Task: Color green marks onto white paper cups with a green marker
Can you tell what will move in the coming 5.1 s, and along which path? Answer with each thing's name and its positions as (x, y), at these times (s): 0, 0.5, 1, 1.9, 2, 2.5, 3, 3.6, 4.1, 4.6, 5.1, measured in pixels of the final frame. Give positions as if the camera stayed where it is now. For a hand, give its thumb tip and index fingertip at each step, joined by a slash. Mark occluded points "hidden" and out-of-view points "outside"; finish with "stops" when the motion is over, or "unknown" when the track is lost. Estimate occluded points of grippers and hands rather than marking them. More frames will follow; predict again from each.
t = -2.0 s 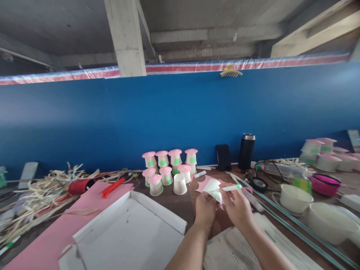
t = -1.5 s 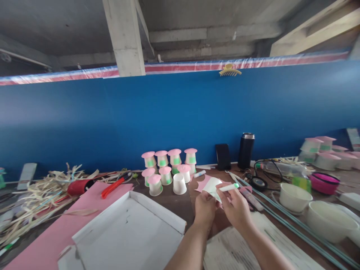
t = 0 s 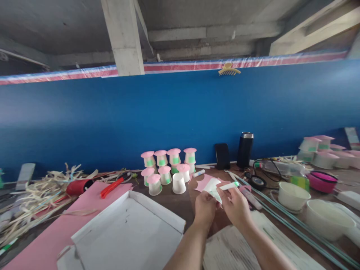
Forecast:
left hand: (217, 199)/(218, 199) (217, 198)/(217, 198) (215, 195)/(215, 198) (215, 196)/(216, 196) (215, 196)/(216, 197) (215, 194)/(214, 193) (214, 194)/(215, 194) (215, 194)/(215, 195) (216, 194)/(215, 194) (213, 193)/(210, 194) (214, 194)/(212, 192)

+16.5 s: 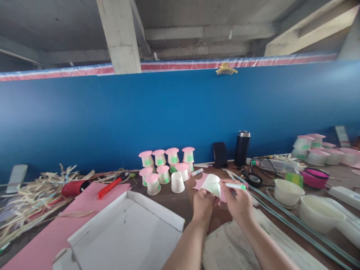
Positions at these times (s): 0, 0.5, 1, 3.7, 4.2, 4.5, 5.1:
left hand: (216, 194)/(215, 194) (217, 195)/(215, 195) (217, 194)/(215, 196) (217, 194)/(216, 195) (216, 194)/(214, 192) (217, 194)/(216, 192) (210, 191)/(209, 188)

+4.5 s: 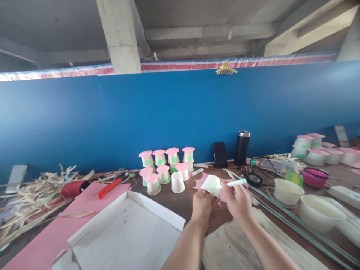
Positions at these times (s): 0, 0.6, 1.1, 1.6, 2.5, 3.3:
white and green marker: (235, 183) (239, 185) (233, 185) (232, 184) (233, 185) (228, 186)
left hand: (217, 194)/(216, 191) (211, 191)/(209, 188) (208, 189)/(207, 190) (209, 189)/(208, 190) (208, 188)/(208, 190) (203, 186)/(206, 184)

